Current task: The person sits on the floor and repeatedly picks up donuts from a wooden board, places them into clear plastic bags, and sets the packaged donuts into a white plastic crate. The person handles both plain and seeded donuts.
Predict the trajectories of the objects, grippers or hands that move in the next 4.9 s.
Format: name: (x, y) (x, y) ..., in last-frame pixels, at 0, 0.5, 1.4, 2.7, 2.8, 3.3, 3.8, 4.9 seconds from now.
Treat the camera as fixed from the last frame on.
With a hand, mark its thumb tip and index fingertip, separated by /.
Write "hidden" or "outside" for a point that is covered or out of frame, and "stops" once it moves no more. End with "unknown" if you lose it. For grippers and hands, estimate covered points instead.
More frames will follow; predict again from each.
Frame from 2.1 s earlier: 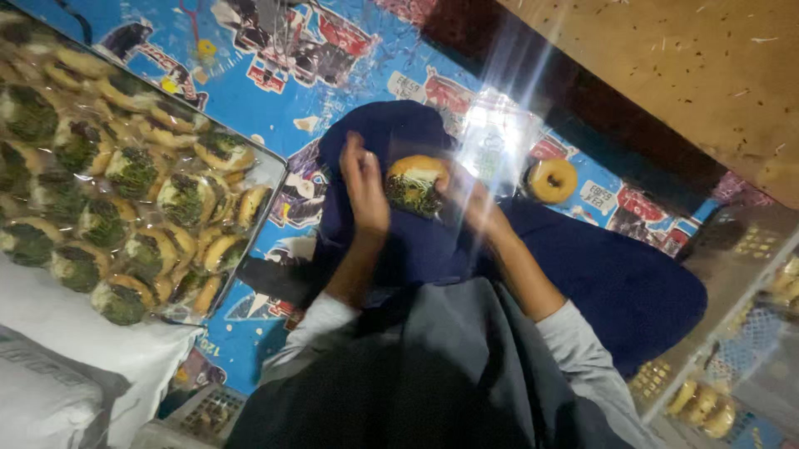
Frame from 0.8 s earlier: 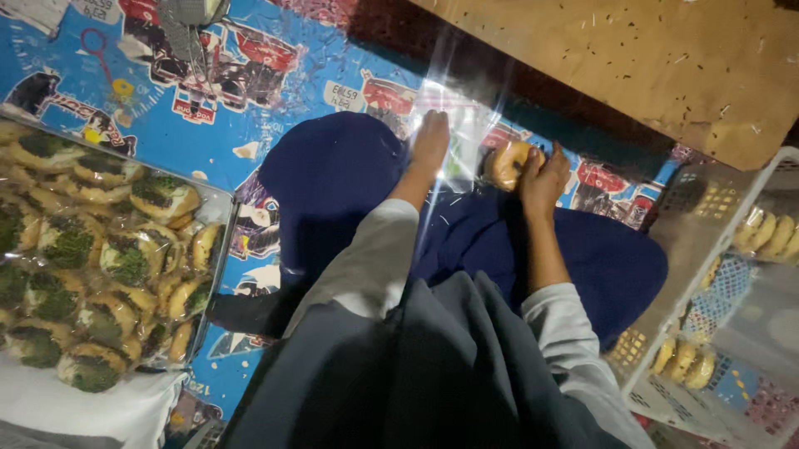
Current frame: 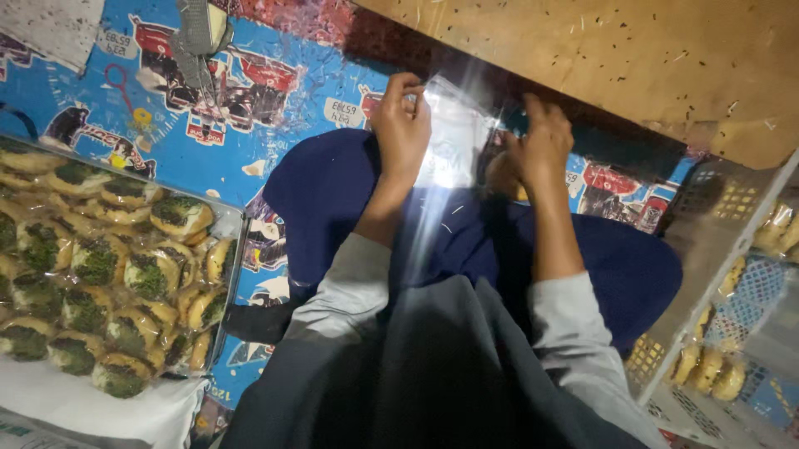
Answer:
sprinkled donut: hidden hidden outside (620, 35) (619, 45) (387, 219) hidden (359, 188)
clear plastic bag: (452, 131) (539, 85) (571, 6) (620, 48) (620, 57) (393, 206) hidden (359, 188)
left hand: (420, 95)/(417, 82) (519, 141)/(489, 80) outside (586, 147)/(602, 129) (582, 176)/(599, 137) (366, 187)/(373, 180) (349, 195)/(350, 185) (326, 204)/(327, 222)
right hand: (507, 119)/(527, 92) (521, 122)/(549, 78) (732, 16)/outside (598, 81)/(681, 35) (591, 90)/(659, 45) (441, 187)/(437, 175) (370, 180)/(355, 156) (402, 182)/(408, 187)

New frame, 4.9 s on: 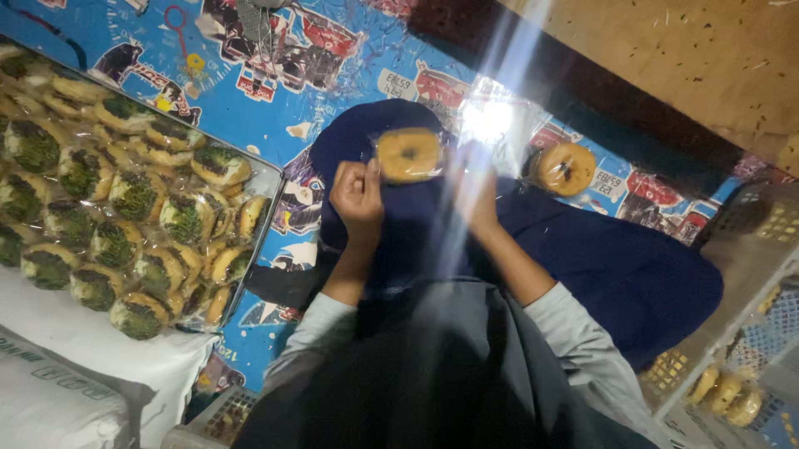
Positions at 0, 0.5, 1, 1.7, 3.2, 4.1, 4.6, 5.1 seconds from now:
wrapped donut: (566, 168) (566, 168) (566, 159) (567, 144) (734, 327) (794, 347) stops
wrapped donut: hidden hidden hidden (546, 146) hidden (782, 350) stops
sprinkled donut: (409, 155) (493, 166) (558, 155) (524, 136) (698, 316) (733, 319) (740, 324) (724, 320)
clear plastic bag: (409, 155) (493, 166) (558, 155) (524, 136) (698, 316) (733, 319) (740, 324) (724, 320)
left hand: (377, 164)/(375, 182) (471, 175)/(470, 169) (555, 157)/(543, 153) (507, 134)/(529, 122) (504, 171)/(502, 167) (513, 181)/(513, 177) (513, 175)/(513, 173) (499, 174)/(498, 175)
right hand: (453, 155)/(457, 163) (513, 156)/(503, 158) (595, 149)/(579, 153) (661, 161)/(660, 154) (696, 326)/(756, 321) (681, 309)/(712, 301) (688, 310)/(713, 304) (635, 322)/(657, 288)

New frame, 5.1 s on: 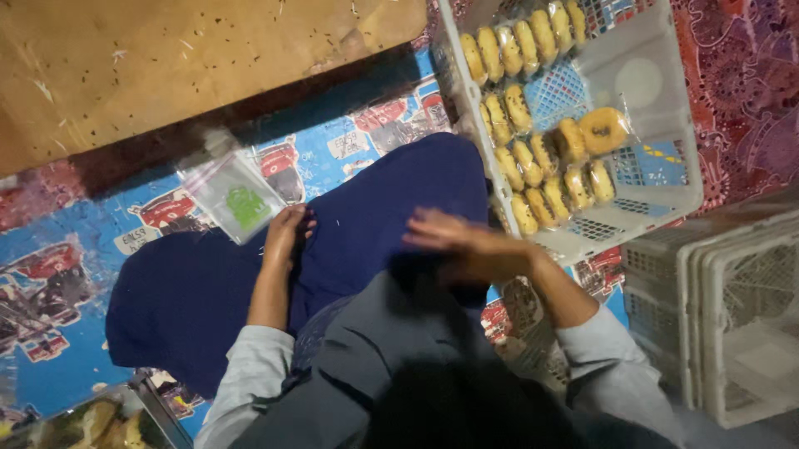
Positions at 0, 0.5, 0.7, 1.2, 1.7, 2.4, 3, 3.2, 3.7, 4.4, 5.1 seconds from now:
wrapped donut: (571, 140) (571, 140) (552, 135) (551, 143) stops
wrapped donut: (603, 130) (602, 135) (572, 126) (570, 133) stops
sprinkled donut: hidden hidden hidden hidden hidden outside outside outside outside (195, 73) (171, 130)
clear plastic bag: (232, 195) (232, 195) (232, 195) (232, 195) (263, 180) (175, 190) (180, 124) (198, 55) (182, 21) (184, 56) (183, 122)
left hand: (302, 209)/(308, 207) (288, 211)/(290, 206) (283, 208)/(286, 204) (273, 202)/(269, 197) (251, 172)/(238, 165) (190, 180)/(152, 165) (194, 161)/(167, 112) (190, 98)/(193, 47) (134, 6)/outside (135, 63)/(151, 8) (262, 198)/(216, 170)
right hand: (459, 233)/(448, 194) (591, 139)/(623, 137) (552, 136)/(581, 113) (467, 131)/(464, 124) (410, 114)/(411, 107) (209, 175)/(194, 160) (206, 132)/(177, 95) (219, 106)/(189, 39) outside (227, 108)/(216, 17) (223, 144)/(199, 82)

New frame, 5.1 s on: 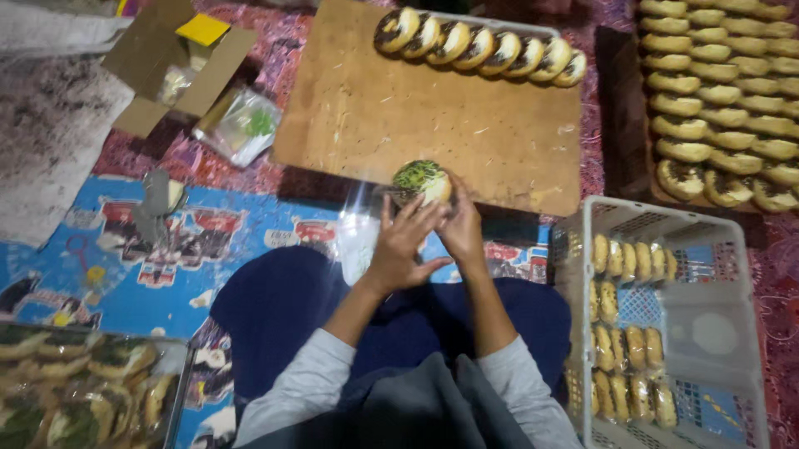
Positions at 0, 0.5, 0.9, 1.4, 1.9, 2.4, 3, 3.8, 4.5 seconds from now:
sprinkled donut: (422, 185) (301, 327) (305, 323) (312, 309) (292, 273) (396, 252) (430, 263) stops
clear plastic bag: (422, 185) (306, 322) (311, 320) (316, 306) (297, 274) (397, 253) (433, 263) stops
sprinkled donut: (397, 30) (397, 30) (397, 30) (397, 30) (397, 30) (397, 30) (397, 30) (397, 30) (377, 50)
clear plastic bag: (360, 247) (360, 247) (360, 247) (360, 247) (360, 247) (360, 247) (380, 222) (356, 188) (269, 132)
left hand: (442, 254)/(435, 220) (286, 293)/(291, 286) (289, 303)/(290, 295) (257, 299)/(260, 286) (267, 301)/(272, 302) (365, 253)/(358, 243) (381, 235)/(369, 216) (350, 178)/(347, 165) (249, 142)/(264, 124)
right hand: (431, 209)/(444, 171) (309, 308)/(316, 306) (304, 271)/(304, 256) (332, 300)/(331, 282) (332, 261)/(332, 261) (408, 233)/(406, 243) (384, 229)/(385, 225) (354, 220)/(346, 197) (379, 73)/(398, 31)

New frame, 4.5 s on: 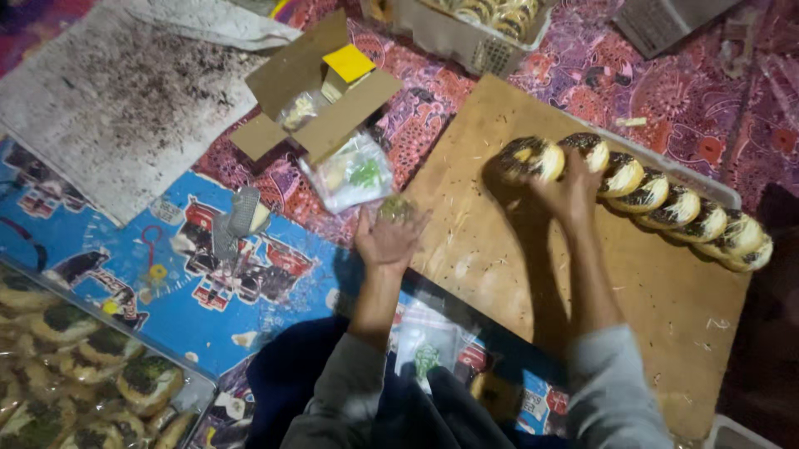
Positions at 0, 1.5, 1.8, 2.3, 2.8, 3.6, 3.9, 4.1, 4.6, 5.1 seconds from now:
sprinkled donut: (532, 162) (478, 298) (446, 319) (342, 444) (340, 437) (335, 445) (348, 435) (347, 435) (354, 405) (418, 384)
clear plastic bag: (395, 218) (482, 346) (452, 367) outside outside outside outside (343, 448) (353, 417) (419, 388)
left hand: (360, 208)/(387, 200) (491, 390)/(474, 362) outside/(462, 417) (327, 416)/(325, 406) (319, 406)/(319, 396) (299, 435)/(307, 423) (290, 425)/(302, 397) (303, 407)/(331, 401) (309, 397)/(316, 404) (393, 394)/(391, 397)
right hand: (524, 186)/(563, 152) (487, 363)/(529, 329) (450, 372)/(468, 327) (344, 432)/(344, 422) (352, 412)/(354, 408) (404, 388)/(398, 370) (368, 431)/(361, 404) (389, 411)/(380, 389) (393, 374)/(400, 385) (442, 384)/(447, 372)

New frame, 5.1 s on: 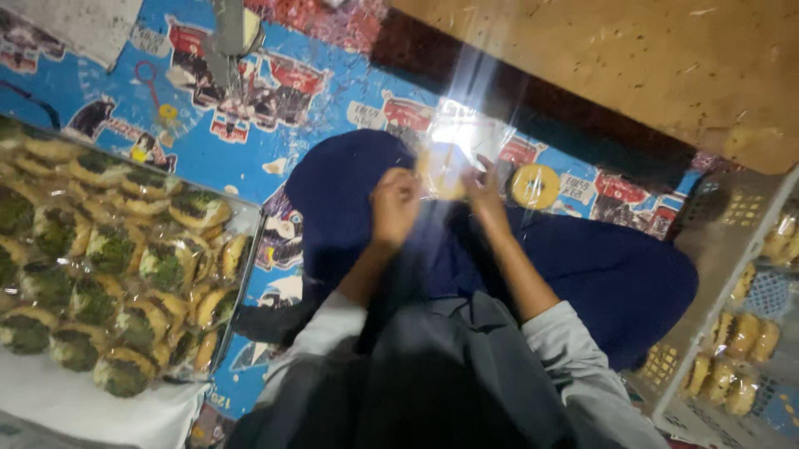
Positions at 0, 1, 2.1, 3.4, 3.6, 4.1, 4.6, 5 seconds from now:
sprinkled donut: (443, 172) (526, 179) stops
clear plastic bag: (443, 172) (526, 179) stops
sprinkled donut: hidden hidden outside (428, 102) (388, 188) (381, 192) (374, 197) (376, 228)
clear plastic bag: (464, 135) (464, 123) (406, 6) (432, 109) (396, 177) (388, 186) (381, 194) (379, 221)
left hand: (418, 180)/(416, 185) (441, 104)/(434, 81) outside (451, 151)/(451, 129) (371, 171)/(373, 165) (352, 185)/(354, 173) (367, 202)/(354, 183) (347, 186)/(359, 188)
right hand: (470, 173)/(476, 163) (493, 115)/(500, 95) outside (450, 127)/(453, 79) (420, 177)/(409, 162) (367, 194)/(352, 178) (406, 213)/(402, 181) (407, 191)/(398, 186)

